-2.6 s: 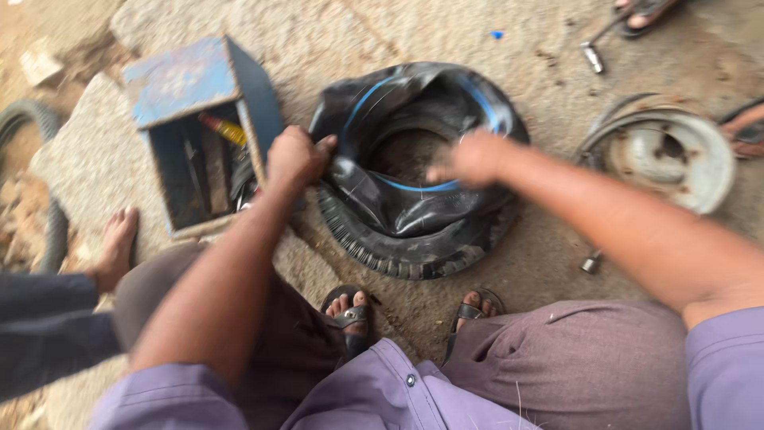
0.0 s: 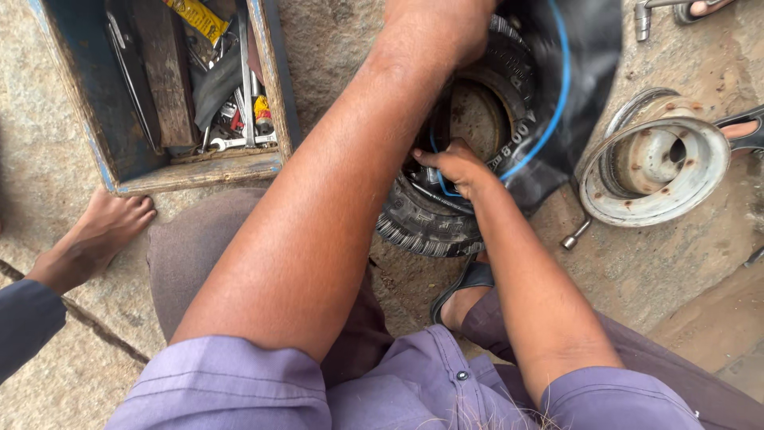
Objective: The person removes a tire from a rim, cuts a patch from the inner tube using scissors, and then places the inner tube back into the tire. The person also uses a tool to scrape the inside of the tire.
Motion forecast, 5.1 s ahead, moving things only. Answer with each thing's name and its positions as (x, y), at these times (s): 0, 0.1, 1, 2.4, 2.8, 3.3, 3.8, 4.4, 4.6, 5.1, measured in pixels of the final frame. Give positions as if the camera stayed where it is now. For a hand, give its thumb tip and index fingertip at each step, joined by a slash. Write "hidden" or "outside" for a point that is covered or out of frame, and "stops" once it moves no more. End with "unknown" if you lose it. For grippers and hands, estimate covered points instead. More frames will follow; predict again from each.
black rubber tire: hidden hidden (460, 125) (450, 124) (450, 124) (450, 124) (433, 124) (465, 127) (480, 141) (483, 165)
black inner tube with blue stripe: (543, 102) (546, 101) (545, 104) (539, 124) (532, 128) (486, 82) (474, 96) (491, 99) (508, 120) (529, 153)
right hand: (411, 155)/(416, 152) (410, 161)/(422, 162) (422, 136)/(432, 131) (575, 140)/(572, 125) (579, 120)/(581, 109) (556, 99)/(559, 59) (536, 109)/(533, 119) (506, 175)/(532, 168) (512, 189)/(543, 189) (569, 186)/(560, 192)

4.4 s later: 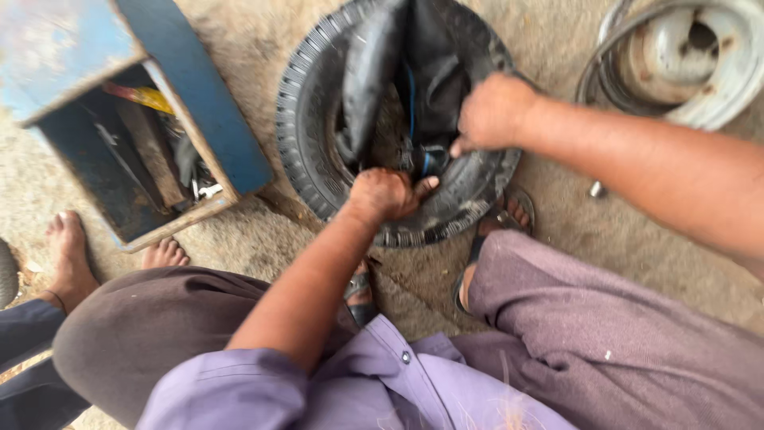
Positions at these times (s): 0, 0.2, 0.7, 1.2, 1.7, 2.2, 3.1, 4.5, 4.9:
black rubber tire: (400, 119) (417, 127) (440, 146) (447, 144) (444, 144) (465, 143) (461, 146) (470, 143) (470, 139)
black inner tube with blue stripe: (408, 84) (433, 96) (482, 115) (460, 122) (444, 136) (478, 136) (455, 154) (488, 149) (489, 142)
left hand: (436, 175)/(400, 191) (437, 186)/(400, 202) (472, 206)/(439, 147) (465, 191)/(449, 190) (463, 201)/(427, 217) (464, 197)/(440, 144) (486, 203)/(449, 197) (485, 174)/(475, 139) (498, 183)/(467, 170)
right hand: (455, 150)/(490, 129) (461, 163)/(508, 148) (516, 139)/(527, 144) (487, 120)/(507, 102) (484, 159)/(517, 144) (499, 181)/(516, 186) (501, 170)/(519, 158) (521, 115)/(523, 110) (511, 142)/(528, 68)

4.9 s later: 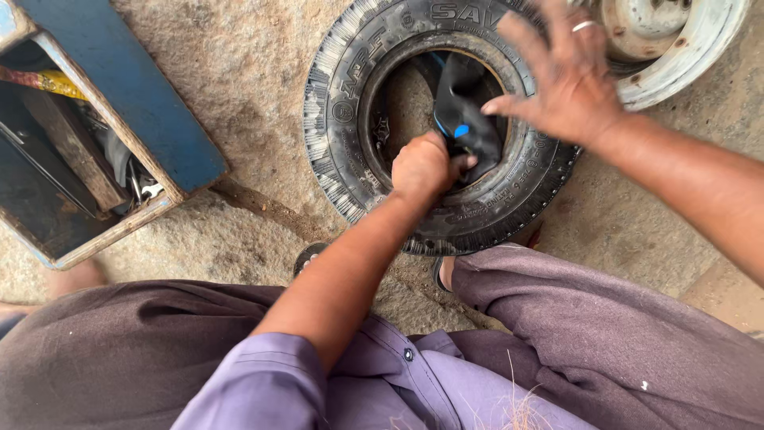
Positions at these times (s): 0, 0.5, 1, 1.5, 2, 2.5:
black rubber tire: (442, 117) (436, 120) (447, 119) (427, 119) (421, 117) (416, 120)
black inner tube with blue stripe: (463, 117) (460, 124) (464, 123) (452, 128) (441, 132) (439, 139)
left hand: (475, 163)/(441, 150) (441, 193)/(436, 188) (476, 192)/(428, 199) (427, 184)/(385, 194) (406, 190)/(402, 166) (350, 199)/(333, 167)
right hand: (487, 119)/(502, 33) (482, 128)/(477, 45) (486, 135)/(481, 56) (480, 168)/(501, 135) (525, 305)/(526, 273) (338, 422)/(317, 362)

